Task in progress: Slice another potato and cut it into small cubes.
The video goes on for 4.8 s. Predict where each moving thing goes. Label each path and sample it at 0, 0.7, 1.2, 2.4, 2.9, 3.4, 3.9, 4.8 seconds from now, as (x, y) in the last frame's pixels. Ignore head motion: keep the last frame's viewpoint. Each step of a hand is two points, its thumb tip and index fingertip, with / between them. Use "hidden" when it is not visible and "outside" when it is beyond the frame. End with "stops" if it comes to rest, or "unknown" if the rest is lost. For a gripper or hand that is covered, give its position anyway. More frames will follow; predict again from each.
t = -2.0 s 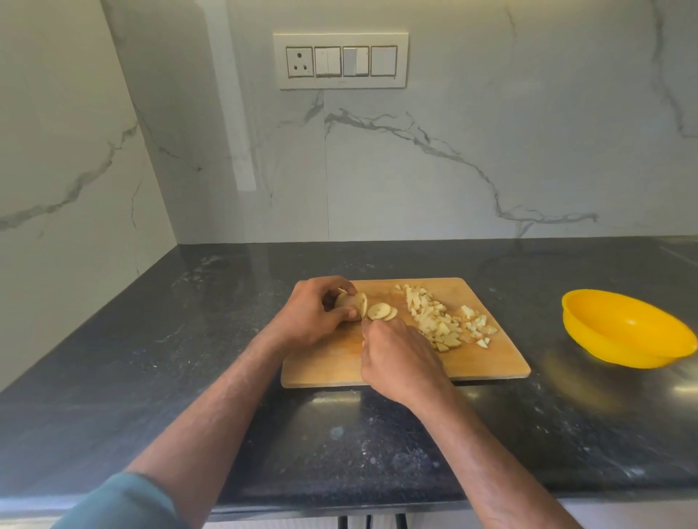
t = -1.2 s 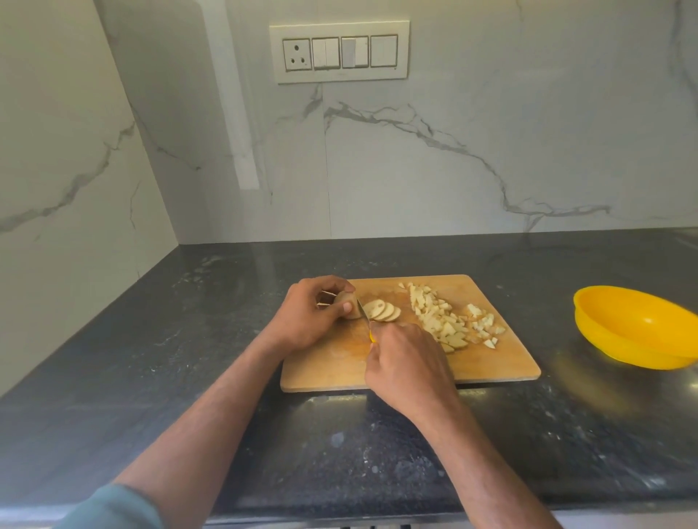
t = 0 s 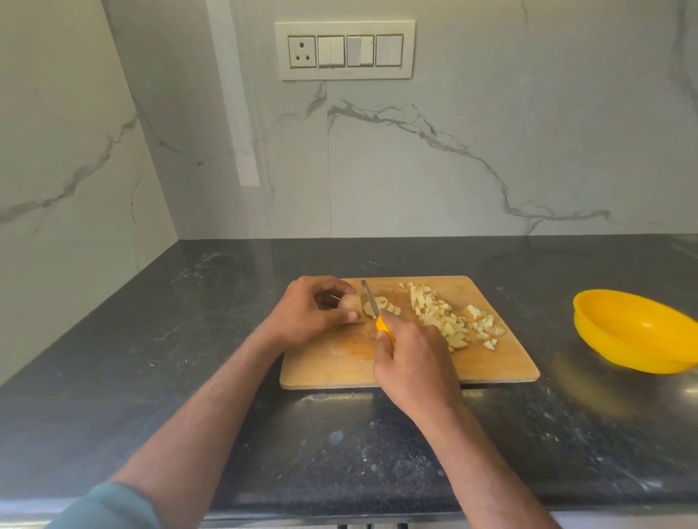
small knife with yellow handle: (377, 314) (370, 316) (371, 316) (370, 318) (365, 311) (361, 304) (367, 326) (380, 315)
left hand: (356, 315)/(353, 295) (364, 316)/(354, 292) (364, 312)/(363, 278) (360, 311)/(352, 284) (356, 310)/(350, 293) (356, 308)/(352, 293) (351, 300)/(349, 284) (356, 316)/(348, 293)
right hand: (378, 327)/(375, 299) (370, 328)/(368, 298) (370, 328)/(370, 296) (368, 331)/(367, 302) (365, 331)/(363, 302) (363, 320)/(355, 303) (372, 344)/(366, 333) (380, 326)/(379, 298)

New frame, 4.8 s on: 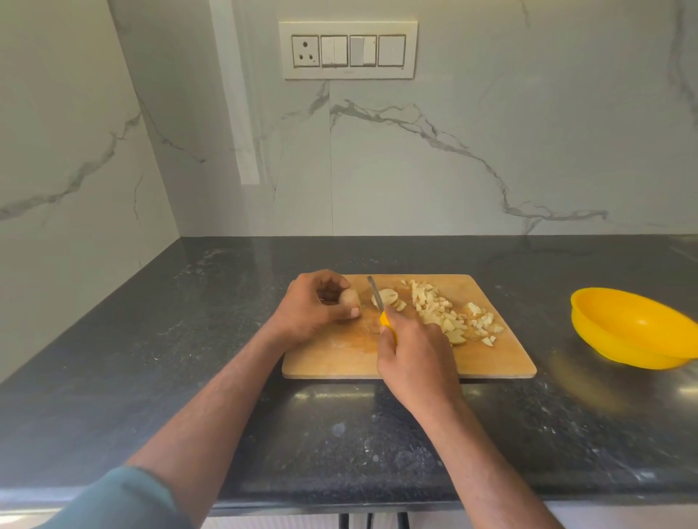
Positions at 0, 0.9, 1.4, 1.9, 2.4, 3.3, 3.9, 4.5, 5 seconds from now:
small knife with yellow handle: (382, 311) (371, 313) (367, 307) (366, 314) (369, 321) (373, 313) stops
left hand: (358, 312)/(350, 289) (363, 309)/(355, 288) (361, 308)/(353, 293) (359, 310)/(355, 292) (359, 295)/(354, 288) (362, 310)/(345, 288) (361, 308)/(354, 288) stops
right hand: (382, 321)/(381, 294) (368, 332)/(370, 302) (367, 325)/(364, 301) (367, 315)/(363, 309) (372, 331)/(365, 322) (373, 320)/(373, 293) (366, 323)/(369, 294) stops

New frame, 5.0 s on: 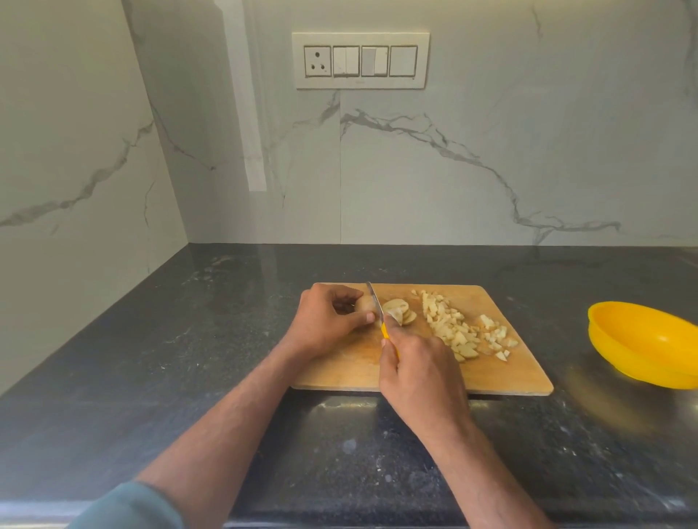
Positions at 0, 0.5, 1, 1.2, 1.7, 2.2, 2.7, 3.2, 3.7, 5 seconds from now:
small knife with yellow handle: (383, 321) (382, 323) (374, 317) (371, 309) (374, 318) (378, 327) (383, 329) (379, 330) (378, 328) (374, 318)
left hand: (375, 316)/(363, 294) (368, 315)/(362, 294) (365, 312)/(359, 297) (363, 313)/(359, 318) (364, 313)/(363, 300) (359, 304)/(361, 286) (353, 289)/(357, 296) (353, 288)/(354, 292) (356, 320)/(358, 287) (362, 307)/(358, 309)
right hand: (379, 336)/(379, 306) (380, 337)/(380, 309) (373, 330)/(370, 311) (370, 325)/(367, 314) (376, 336)/(370, 327) (382, 338)/(376, 323) (382, 334)/(378, 315) (379, 333)/(375, 316) (378, 332)/(375, 308) (373, 336)/(372, 309)

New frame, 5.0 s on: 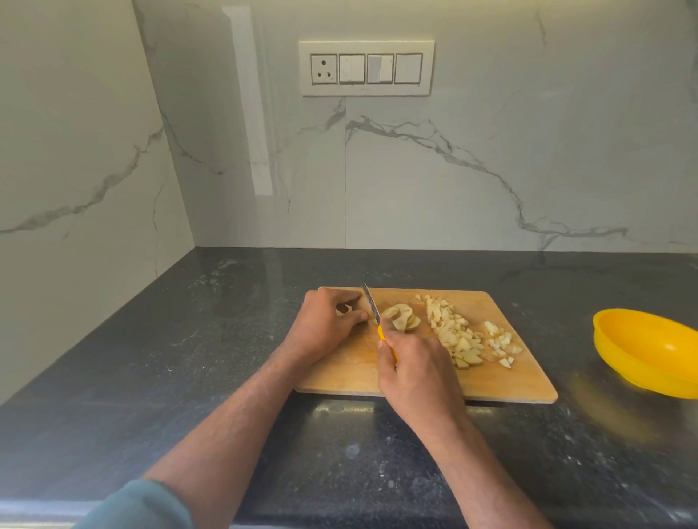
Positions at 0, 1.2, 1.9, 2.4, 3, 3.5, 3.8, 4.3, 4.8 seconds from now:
small knife with yellow handle: (377, 323) (363, 308) (366, 319) (371, 322) (370, 308) (365, 310) (362, 309) (354, 303) (351, 300)
potato: (363, 305) (356, 300) (353, 300) (353, 300) (355, 300) (353, 300) (353, 301) (348, 299) (347, 297)
left hand: (366, 312)/(362, 314) (357, 303)/(354, 322) (351, 296)/(353, 286) (354, 306)/(356, 283) (352, 303)/(350, 296) (353, 299)/(356, 298) (352, 297)/(359, 306) (347, 296)/(353, 300) (344, 297)/(347, 293)
right hand: (377, 341)/(376, 314) (364, 323)/(361, 307) (374, 337)/(367, 328) (373, 328)/(370, 310) (370, 317)/(374, 292) (363, 320)/(365, 295) (361, 319)/(363, 296) (352, 318)/(352, 299) (351, 320)/(348, 308)

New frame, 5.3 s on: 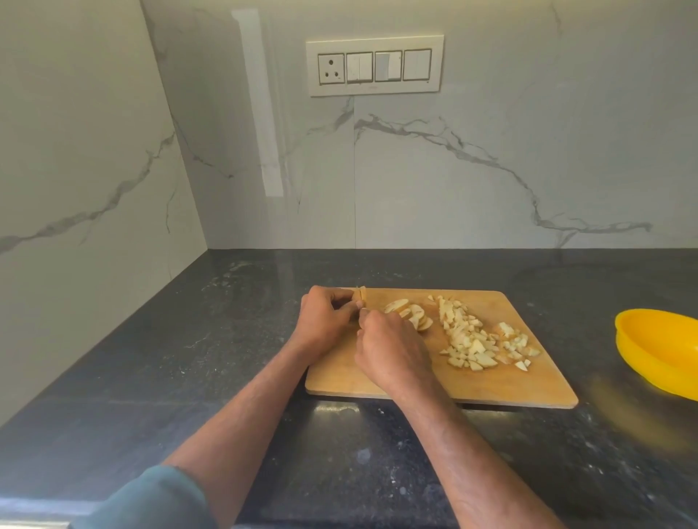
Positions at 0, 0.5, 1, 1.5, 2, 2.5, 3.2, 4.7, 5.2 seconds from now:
small knife with yellow handle: (361, 302) (365, 316) (370, 324) (378, 333) (381, 329) (385, 325) (377, 317) (383, 317) (387, 315)
left hand: (358, 300)/(361, 295) (358, 298)/(360, 297) (352, 296)/(355, 294) (349, 296)/(358, 293) (359, 298)/(361, 293) (368, 308)/(366, 289) (365, 304)/(371, 306) (374, 312)/(361, 301) (369, 305)/(366, 289)
right hand: (359, 329)/(359, 316) (367, 338)/(366, 332) (377, 343)/(371, 333) (385, 341)/(380, 330) (386, 331)/(383, 308) (387, 331)/(385, 310) (377, 323)/(380, 298) (384, 323)/(388, 297) (388, 320)/(393, 297)

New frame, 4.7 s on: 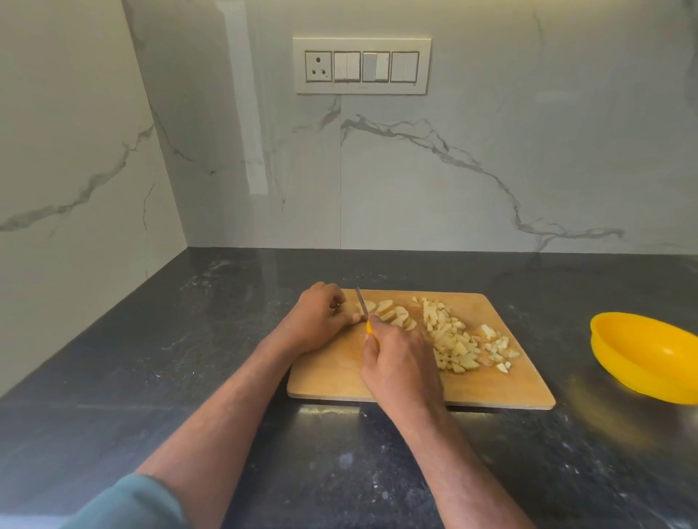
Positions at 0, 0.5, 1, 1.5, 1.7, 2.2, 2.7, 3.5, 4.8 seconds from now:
small knife with yellow handle: (366, 319) (371, 316) (416, 309) (422, 307) (424, 308) (427, 307) (421, 308) (396, 316) (382, 327)
bunch of round potato slices: (392, 314) (392, 314) (386, 321) (399, 314) (402, 314) (407, 316) (392, 309) (383, 310) (362, 341)
left hand: (358, 314)/(345, 302) (353, 307)/(350, 290) (401, 339)/(390, 301) (390, 313)/(393, 298) (394, 307)/(397, 293) (412, 321)/(409, 312) (382, 296)/(377, 307) (389, 304)/(383, 294) (371, 337)/(360, 327)
right hand: (368, 325)/(372, 299) (372, 321)/(377, 299) (417, 314)/(423, 296) (423, 313)/(430, 292) (426, 313)/(432, 294) (429, 313)/(433, 294) (423, 313)/(427, 296) (396, 323)/(397, 305) (380, 333)/(385, 302)

